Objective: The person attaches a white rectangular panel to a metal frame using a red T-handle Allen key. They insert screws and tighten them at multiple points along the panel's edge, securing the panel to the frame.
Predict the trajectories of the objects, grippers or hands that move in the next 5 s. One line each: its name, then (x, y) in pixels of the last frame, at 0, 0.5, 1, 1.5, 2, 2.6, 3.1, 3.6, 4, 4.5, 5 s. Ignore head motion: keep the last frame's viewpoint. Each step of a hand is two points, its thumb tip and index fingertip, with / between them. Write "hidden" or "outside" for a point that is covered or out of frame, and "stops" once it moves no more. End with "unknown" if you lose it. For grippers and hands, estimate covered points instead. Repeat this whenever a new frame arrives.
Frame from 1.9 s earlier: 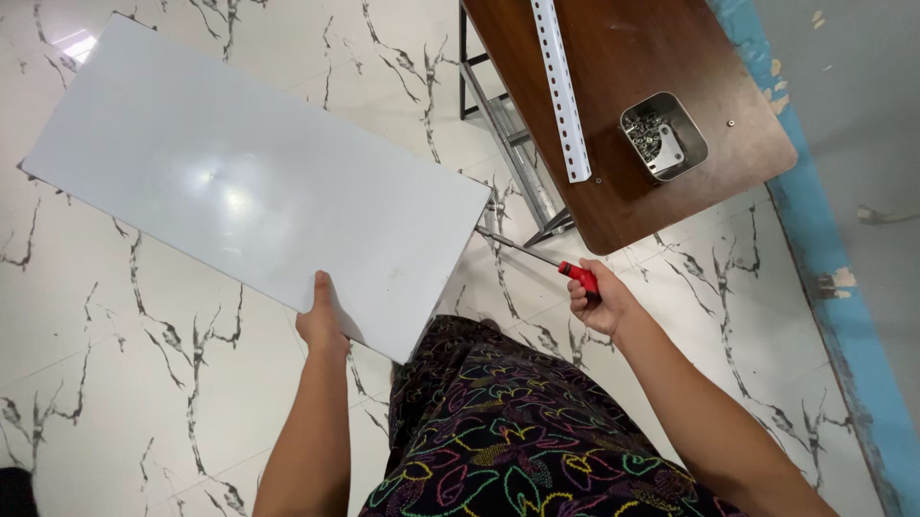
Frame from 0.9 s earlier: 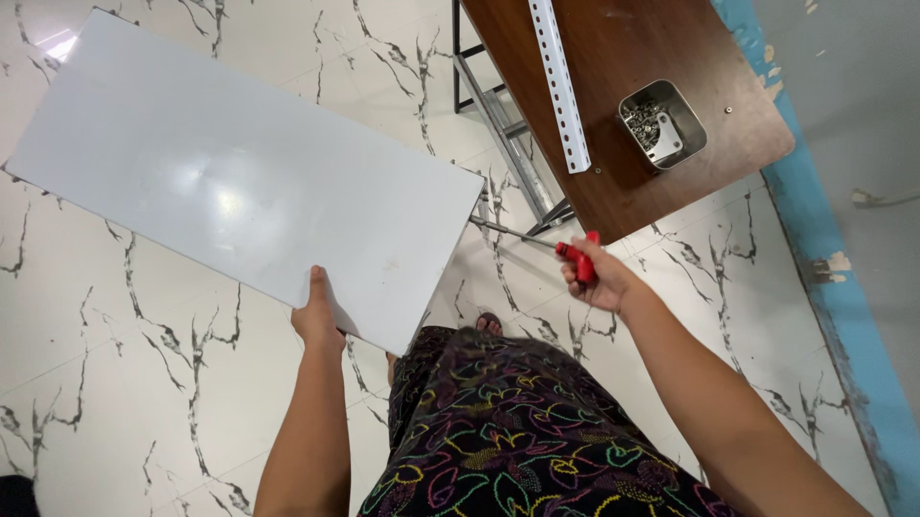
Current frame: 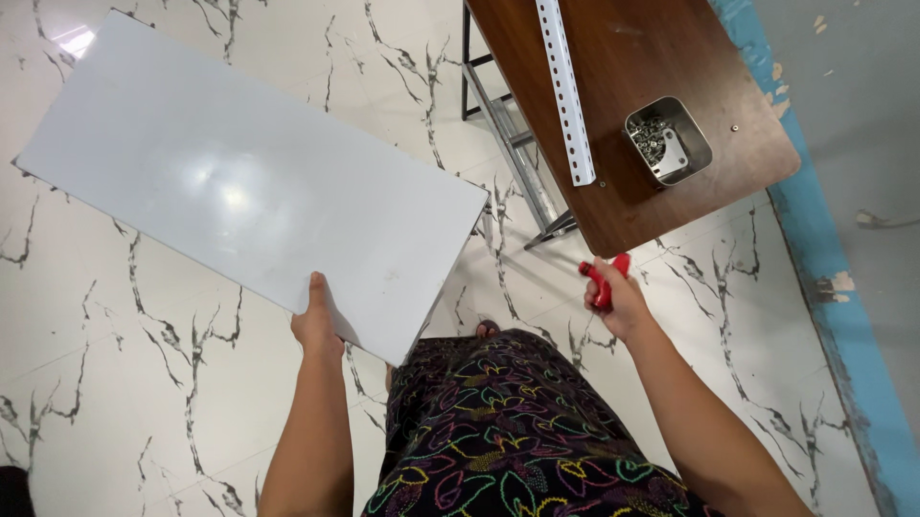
red T-handle wrench: (585, 269) (563, 272) (566, 262) (569, 268) (564, 266) (583, 272) (566, 273) (564, 264) (562, 268) (562, 261) (579, 259)
right hand: (599, 259)/(594, 274) (578, 259)/(563, 278) (579, 250)/(562, 268) (584, 255)/(568, 274) (579, 253)/(561, 274) (591, 262)/(593, 273) (584, 259)/(577, 279) (581, 248)/(571, 272) (581, 250)/(573, 285) (572, 251)/(573, 274) (587, 261)/(590, 264)

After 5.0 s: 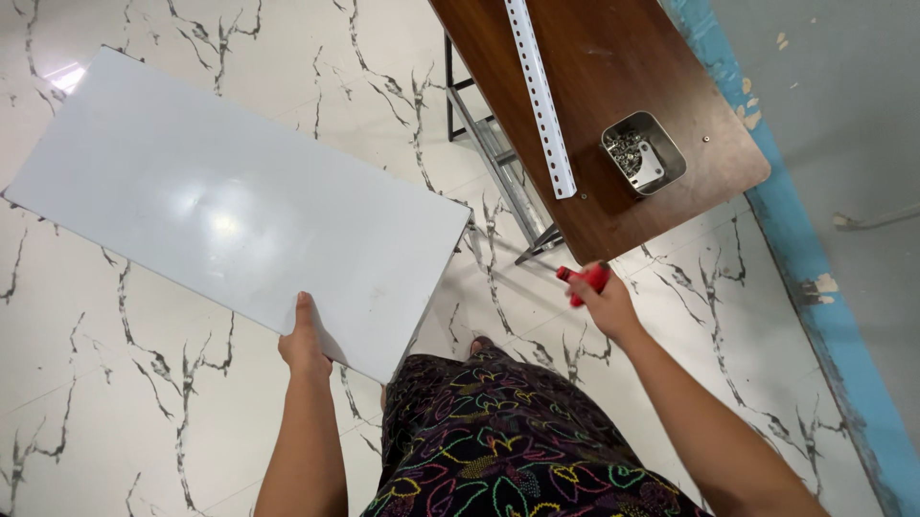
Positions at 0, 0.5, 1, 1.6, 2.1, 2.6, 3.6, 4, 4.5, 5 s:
red T-handle wrench: (563, 273) (550, 286) (546, 280) (559, 283) (549, 283) (545, 282) (555, 278) (549, 280) (566, 274) (564, 262)
right hand: (571, 274)/(575, 278) (570, 272)/(564, 292) (560, 277)/(555, 281) (590, 270)/(575, 290) (579, 270)/(566, 292) (569, 270)/(551, 297) (586, 270)/(568, 287) (579, 271)/(561, 293) (579, 296)/(587, 276) (597, 258)/(578, 274)

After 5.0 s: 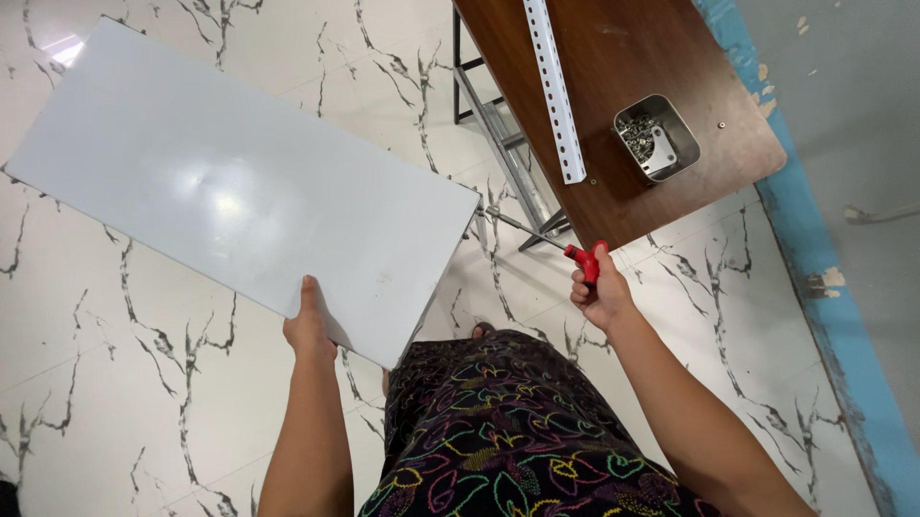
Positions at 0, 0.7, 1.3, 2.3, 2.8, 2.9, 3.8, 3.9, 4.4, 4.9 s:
right hand: (603, 246)/(583, 262) (596, 242)/(578, 261) (575, 247)/(584, 240) (595, 246)/(576, 261) (585, 243)/(569, 263) (583, 248)/(576, 251) (594, 249)/(574, 268) (594, 249)/(575, 265) (587, 249)/(566, 270) (589, 255)/(594, 234)

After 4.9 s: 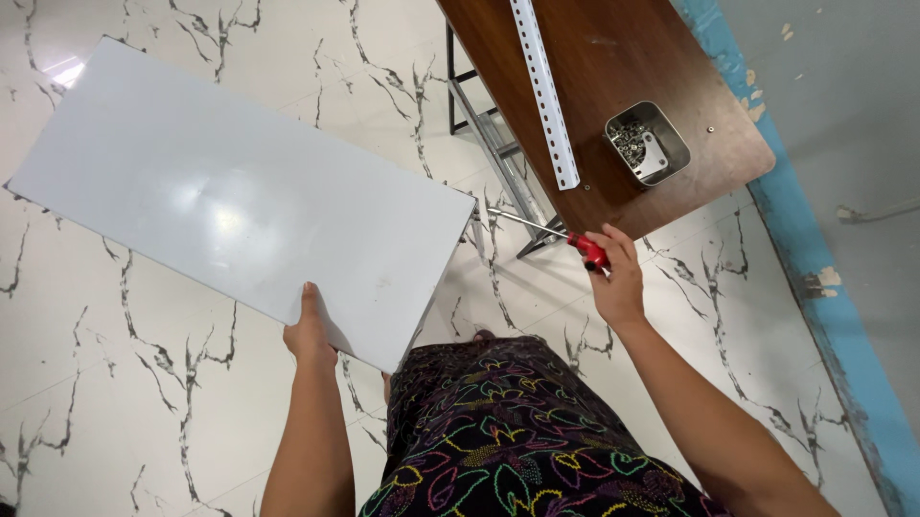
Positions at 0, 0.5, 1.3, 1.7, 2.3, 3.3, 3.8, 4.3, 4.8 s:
red T-handle wrench: (574, 240) (567, 260) (558, 254) (568, 248) (569, 253) (566, 262) (565, 247) (579, 270) (561, 266)
right hand: (587, 257)/(591, 236) (602, 253)/(585, 274) (587, 243)/(566, 267) (583, 271)/(588, 247) (605, 250)/(583, 271) (599, 257)/(580, 278) (596, 243)/(581, 251) (609, 267)/(596, 276) (596, 260)/(579, 283)

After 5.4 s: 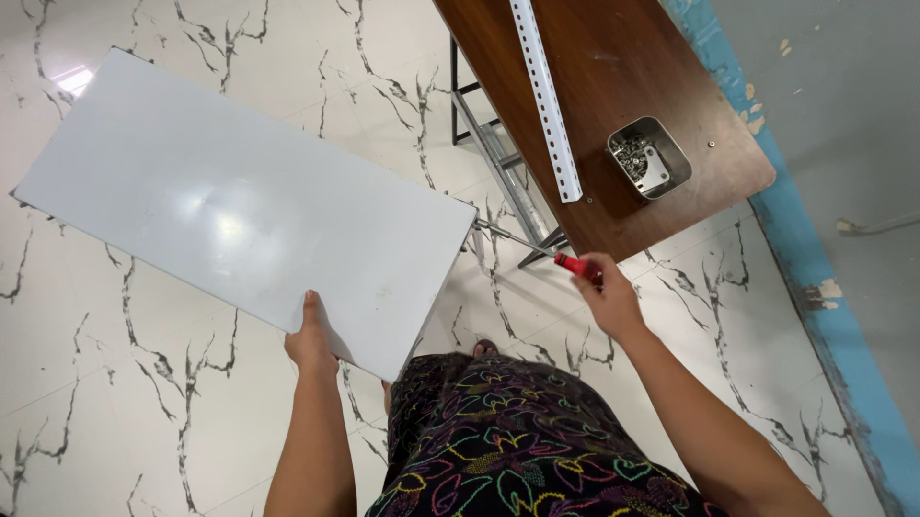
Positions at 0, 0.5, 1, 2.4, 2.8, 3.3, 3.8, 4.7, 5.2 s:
red T-handle wrench: (561, 260) (574, 274) (561, 266) (559, 277) (553, 278) (540, 290) (580, 272) (620, 231) (609, 232)
left hand: (312, 292)/(309, 306) (311, 291)/(307, 312) (313, 289)/(308, 304) (313, 293)/(308, 309) (307, 299)/(303, 318) (291, 302)/(290, 321) (309, 304)/(305, 314) stops
right hand: (576, 278)/(585, 261) (610, 273)/(592, 290) (595, 262)/(575, 280) (590, 271)/(574, 291) (583, 269)/(567, 293) (557, 286)/(552, 298) (590, 285)/(604, 276) (629, 244)/(653, 245) (611, 243)/(615, 231)

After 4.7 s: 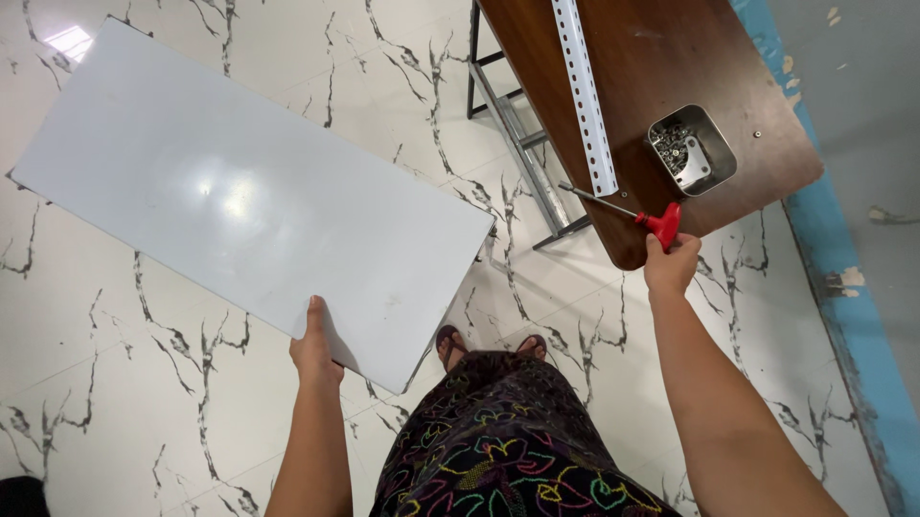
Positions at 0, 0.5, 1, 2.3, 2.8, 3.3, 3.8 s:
red T-handle wrench: (641, 218) (630, 221) (620, 227) stops
left hand: (314, 296)/(312, 307) (316, 294)/(315, 306) (317, 290)/(320, 299) (440, 258)/(460, 249) (431, 247)/(450, 243) (428, 244)/(446, 239) (423, 240)/(442, 236)
right hand: (651, 236)/(677, 237) (633, 235)/(638, 223) (509, 248)/(491, 258) (456, 247)/(454, 247) (445, 235)/(444, 243) (446, 231)/(448, 231) (444, 238)/(446, 237)

